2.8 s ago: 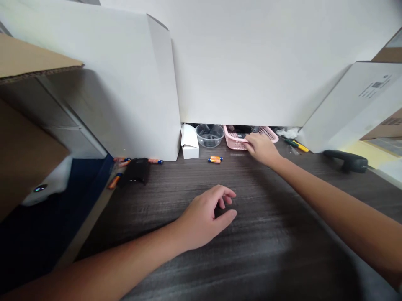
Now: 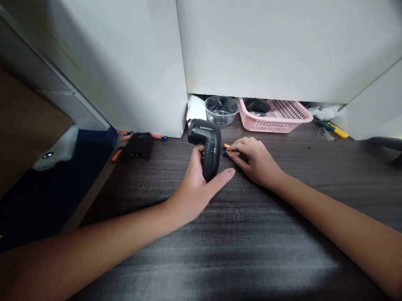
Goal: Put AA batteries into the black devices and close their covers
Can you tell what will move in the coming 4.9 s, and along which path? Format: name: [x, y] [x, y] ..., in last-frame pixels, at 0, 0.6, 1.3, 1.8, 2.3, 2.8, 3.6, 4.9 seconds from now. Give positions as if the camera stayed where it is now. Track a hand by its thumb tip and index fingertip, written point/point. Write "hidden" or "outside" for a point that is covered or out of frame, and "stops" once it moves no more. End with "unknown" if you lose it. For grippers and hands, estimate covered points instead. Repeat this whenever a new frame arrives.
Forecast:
black handheld device: [208, 144] [215, 150] [216, 151] [212, 149] [217, 154] [208, 147] [220, 147] [233, 146]
black battery cover: [213, 162] [216, 168] [216, 168] [215, 180] [243, 230] stops
orange and blue AA battery: [232, 154] [234, 150] [246, 141] [238, 151] [221, 171] [219, 155] [227, 159] hidden
orange and blue AA battery: [229, 147] [229, 147] [229, 147] [229, 147] [229, 147] [231, 142] [218, 161] hidden
left hand: [233, 169]/[217, 148] [228, 162]/[219, 153] [227, 159]/[221, 156] [219, 157]/[217, 150] [222, 152]/[222, 156] [226, 158]/[216, 149] [231, 170]/[226, 150] [235, 173]/[233, 155]
right hand: [231, 156]/[226, 153] [233, 152]/[230, 151] [240, 148]/[238, 144] [231, 156]/[232, 152] [225, 165]/[235, 169] [233, 148]/[229, 146] [239, 141]/[239, 155] [234, 163]/[233, 140]

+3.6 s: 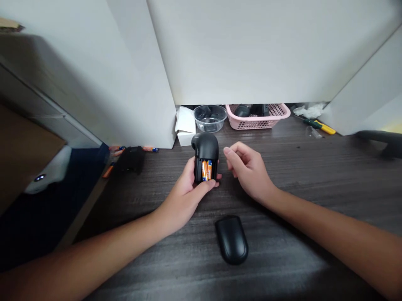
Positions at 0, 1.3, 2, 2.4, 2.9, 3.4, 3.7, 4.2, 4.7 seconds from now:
black handheld device: [206, 156] [218, 155] [214, 163] [217, 161] [219, 162] [214, 161] [217, 163] [212, 163] [206, 176]
left hand: [217, 179]/[213, 159] [221, 181]/[220, 163] [219, 181]/[211, 166] [223, 185]/[213, 160] [223, 188]/[213, 159] [222, 182]/[212, 165] [224, 187]/[213, 163] [219, 178]/[210, 168] [181, 152]/[205, 175]
right hand: [222, 150]/[226, 163] [219, 172]/[217, 150] [218, 170]/[234, 124] [225, 164]/[217, 149] [230, 162]/[219, 154] [225, 163]/[219, 159] [228, 164]/[216, 156] [218, 169]/[218, 137] [213, 194]/[205, 164]

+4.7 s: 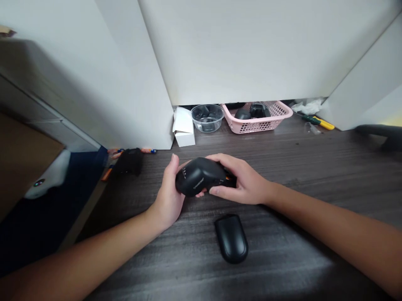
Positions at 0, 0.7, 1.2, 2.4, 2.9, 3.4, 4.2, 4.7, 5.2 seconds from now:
black handheld device: [203, 176] [212, 161] [212, 163] [207, 184] [213, 178] [212, 178] [217, 166] [220, 155] [214, 164]
left hand: [178, 153]/[203, 174] [199, 166]/[206, 161] [211, 174]/[201, 148] [200, 163]/[208, 157] [213, 184]/[206, 150] [212, 180]/[210, 155] [209, 176]/[209, 177] [215, 176]/[212, 179] [194, 168]/[206, 188]
right hand: [211, 193]/[202, 164] [219, 156]/[213, 172] [219, 156]/[214, 170] [212, 190]/[200, 153] [212, 187]/[203, 150] [216, 188]/[201, 153] [210, 192]/[206, 159] [223, 163]/[226, 178] [226, 159]/[228, 186]

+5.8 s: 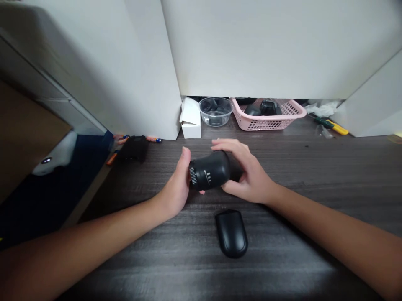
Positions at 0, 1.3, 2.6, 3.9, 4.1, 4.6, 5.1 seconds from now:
black handheld device: [211, 170] [209, 163] [200, 152] [208, 160] [207, 158] [208, 159] [208, 161]
black battery cover: [231, 233] [231, 233] [231, 233] [221, 175] [219, 173] [219, 176] [220, 181]
orange and blue AA battery: hidden [220, 182] [209, 167] hidden hidden hidden hidden
orange and blue AA battery: hidden [217, 180] [207, 168] [217, 139] stops
left hand: [185, 145]/[210, 178] [190, 139]/[203, 157] [177, 131]/[195, 145] [189, 138]/[212, 149] [187, 136]/[212, 149] [193, 139]/[214, 150] [206, 156]/[211, 154]
right hand: [220, 181]/[214, 153] [227, 158]/[214, 165] [209, 196]/[208, 161] [225, 198]/[224, 161] [225, 192]/[220, 160] [225, 196]/[221, 164] [225, 203]/[221, 173]

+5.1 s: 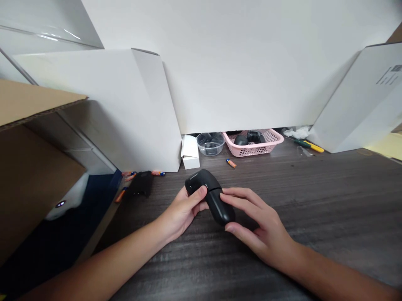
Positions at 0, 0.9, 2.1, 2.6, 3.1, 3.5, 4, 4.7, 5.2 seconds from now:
black handheld device: [209, 191] [270, 216] [360, 152] stops
black battery cover: [221, 207] [281, 237] hidden hidden hidden hidden hidden hidden hidden
black handheld device: [254, 136] [254, 136] [254, 134] [258, 133] [194, 181] [197, 179] [203, 179] stops
black battery cover: hidden hidden hidden hidden [202, 197] [200, 193] [205, 194] [210, 208] [211, 238]
orange and blue AA battery: hidden hidden hidden [222, 215] [221, 207] [227, 198] [223, 183] [218, 191] [209, 193]
left hand: [207, 186]/[211, 183] [227, 209]/[231, 194] [229, 211]/[230, 215] [214, 188]/[226, 189] [204, 182]/[212, 180] [207, 179]/[207, 181] [216, 187]/[215, 175] [211, 194]/[216, 181] [211, 182]/[213, 187]
right hand: [227, 228]/[220, 200] [283, 258]/[269, 192] [254, 138]/[262, 138] [268, 132]/[270, 131] [211, 223]/[209, 207] [227, 202]/[216, 187] [224, 189]/[221, 180] [219, 196]/[217, 190] [220, 194]/[207, 182]

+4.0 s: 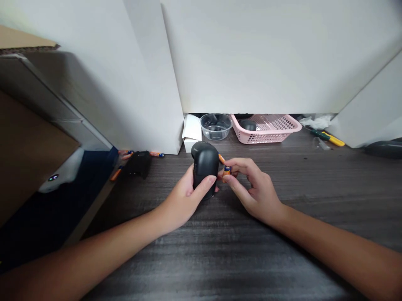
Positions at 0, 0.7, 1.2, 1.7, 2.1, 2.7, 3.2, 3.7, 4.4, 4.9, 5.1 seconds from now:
black handheld device: [205, 166] [209, 166] [205, 166] [200, 167] [201, 165] [199, 160] [208, 164] [225, 164] [227, 169] [232, 171] [230, 171]
black battery cover: [205, 181] [211, 197] [211, 231] stops
orange and blue AA battery: [227, 171] [222, 179] [210, 181] [203, 182] [207, 177] [208, 173] [215, 178] hidden hidden hidden hidden
orange and blue AA battery: [222, 158] [222, 158] [222, 158] [222, 158] [229, 167] [225, 170] [216, 180] hidden hidden hidden hidden
left hand: [219, 175]/[218, 161] [212, 182]/[219, 168] [214, 169]/[214, 174] [212, 170]/[212, 172] [209, 167]/[213, 167] [221, 187]/[212, 162] [224, 190]/[220, 167] [220, 186]/[225, 164] [221, 187]/[223, 168] [223, 193]/[227, 180] [225, 194]/[228, 193]
right hand: [228, 178]/[225, 167] [222, 185]/[221, 179] [223, 183]/[209, 168] [226, 172]/[226, 171] [232, 172]/[220, 166] [220, 174]/[221, 177] [222, 175]/[227, 192] [225, 172]/[232, 149] [221, 180]/[232, 148] [223, 188]/[234, 146] [226, 181]/[232, 147]

